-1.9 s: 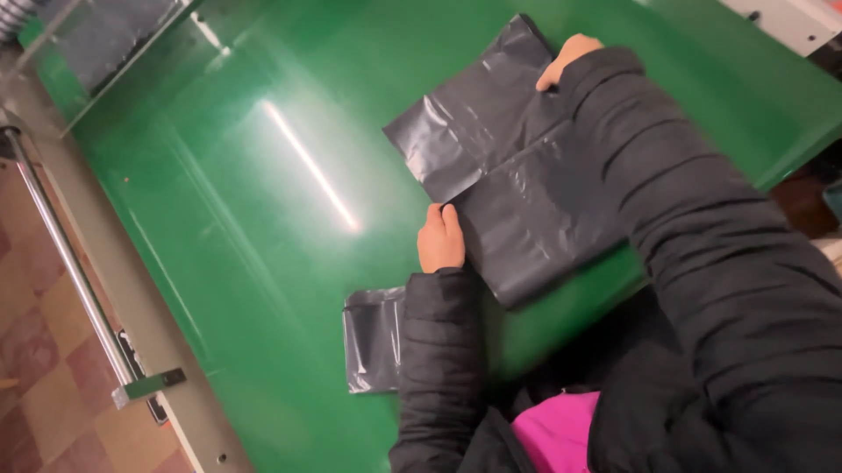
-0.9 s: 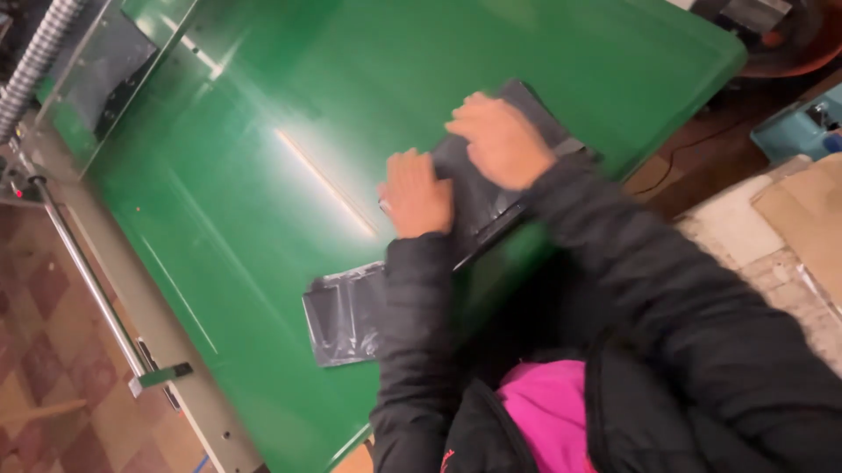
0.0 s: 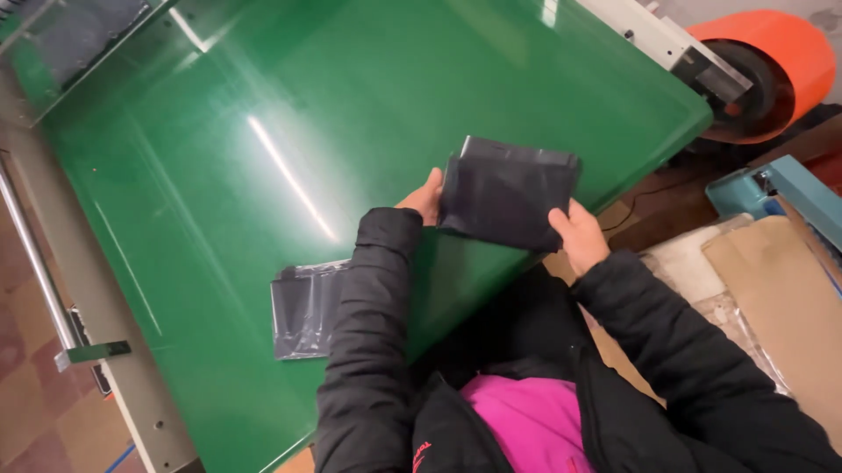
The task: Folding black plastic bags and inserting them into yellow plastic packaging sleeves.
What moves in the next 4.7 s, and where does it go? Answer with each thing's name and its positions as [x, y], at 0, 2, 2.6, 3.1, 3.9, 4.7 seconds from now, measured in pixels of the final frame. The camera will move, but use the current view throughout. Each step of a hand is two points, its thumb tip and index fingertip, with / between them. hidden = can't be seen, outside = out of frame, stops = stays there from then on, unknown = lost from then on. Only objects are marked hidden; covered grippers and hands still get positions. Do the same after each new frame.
folded black plastic bags: [508, 194] [499, 177] [552, 271] [481, 278] [462, 249] [489, 336]
yellow printed packaging sleeve: hidden outside [404, 174] [407, 176] [404, 163] [468, 310]
left hand: [449, 186]/[457, 201] outside [455, 228]/[446, 214] [456, 213]/[444, 197] [399, 240]/[392, 240] [393, 372]/[380, 365]
right hand: [550, 215]/[544, 201] [488, 158]/[509, 160] [587, 258]/[573, 234] [501, 264]/[504, 250] [479, 191]/[479, 197] [541, 283]/[544, 294]

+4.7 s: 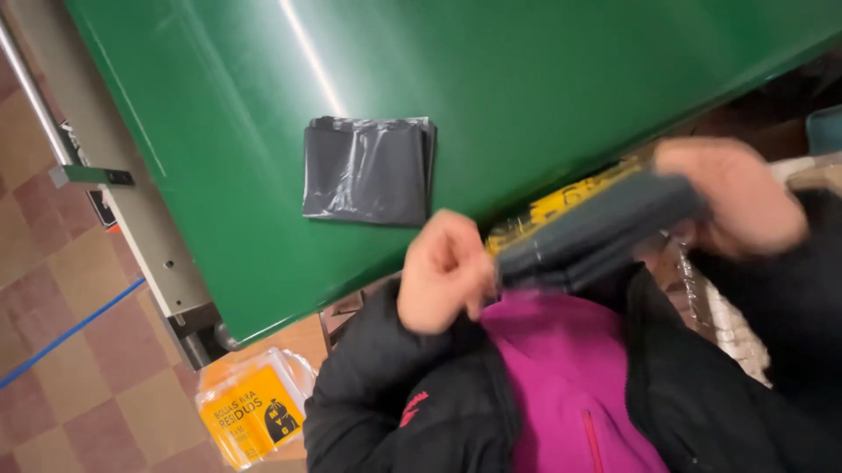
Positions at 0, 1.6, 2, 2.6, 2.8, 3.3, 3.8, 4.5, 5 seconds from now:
folded black plastic bags: [368, 171] hidden hidden [468, 183] [483, 213] [410, 212] [416, 203] [452, 268] [429, 194]
yellow printed packaging sleeve: [568, 204] hidden hidden [572, 63] stops
yellow printed packaging sleeve: hidden [260, 396] [254, 408] [301, 125] [316, 122] [319, 117] [334, 98] [398, 183] [426, 150]
left hand: [483, 254]/[470, 244] [305, 376]/[298, 380] [269, 397]/[271, 396] [339, 162]/[335, 160] [379, 173]/[368, 164] [385, 160]/[371, 146] [381, 189]/[371, 180] [393, 282]/[391, 280] [363, 240]/[358, 233]

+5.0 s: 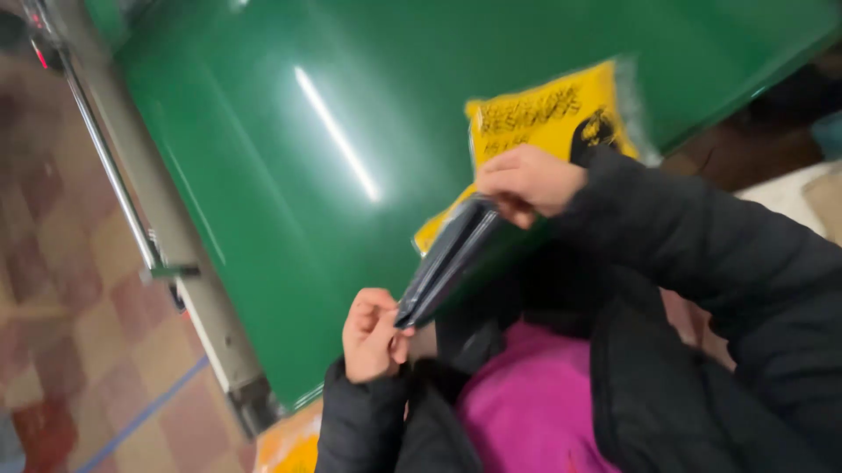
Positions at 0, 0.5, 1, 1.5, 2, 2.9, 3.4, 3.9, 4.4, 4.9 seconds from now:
yellow printed packaging sleeve: [553, 125] [553, 125] hidden hidden hidden outside outside outside outside outside
yellow printed packaging sleeve: [441, 226] [506, 117] [526, 139] [529, 141] [604, 165] [740, 286] [771, 237] [791, 225] outside outside
left hand: [397, 308]/[392, 302] [510, 196]/[504, 182] [590, 147]/[588, 100] [582, 150]/[571, 100] [650, 187]/[678, 116] [831, 217]/[822, 219] outside outside outside outside
right hand: [486, 184]/[496, 199] [544, 28]/[558, 46] [594, 56]/[598, 59] [599, 66]/[601, 59] [717, 170]/[712, 157] outside outside outside outside outside

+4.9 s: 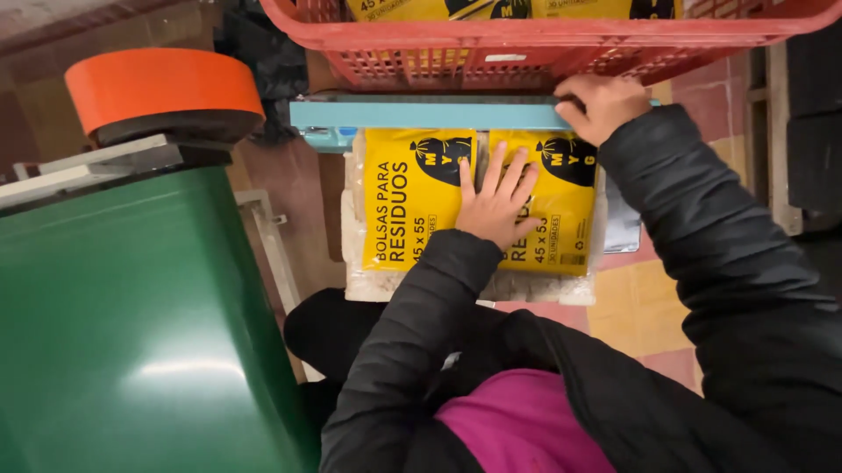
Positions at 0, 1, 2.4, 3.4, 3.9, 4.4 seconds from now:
yellow printed packaging sleeve: [553, 201] [520, 189] [539, 202] [465, 337] [476, 218] hidden
yellow printed packaging sleeve: [418, 200] [417, 195] [431, 196] [456, 302] [450, 83] outside
blue heat sealer arm: [474, 114] [445, 109] [491, 148] stops
left hand: [537, 224]/[533, 166] [529, 271]/[528, 256] [408, 187]/[396, 180] [418, 289]/[410, 263] [354, 416]/[297, 413] [315, 422]/[271, 423]
right hand: [560, 102]/[564, 87] [563, 100]/[566, 87] [547, 169]/[589, 146] [512, 303]/[506, 205] [556, 83]/outside outside

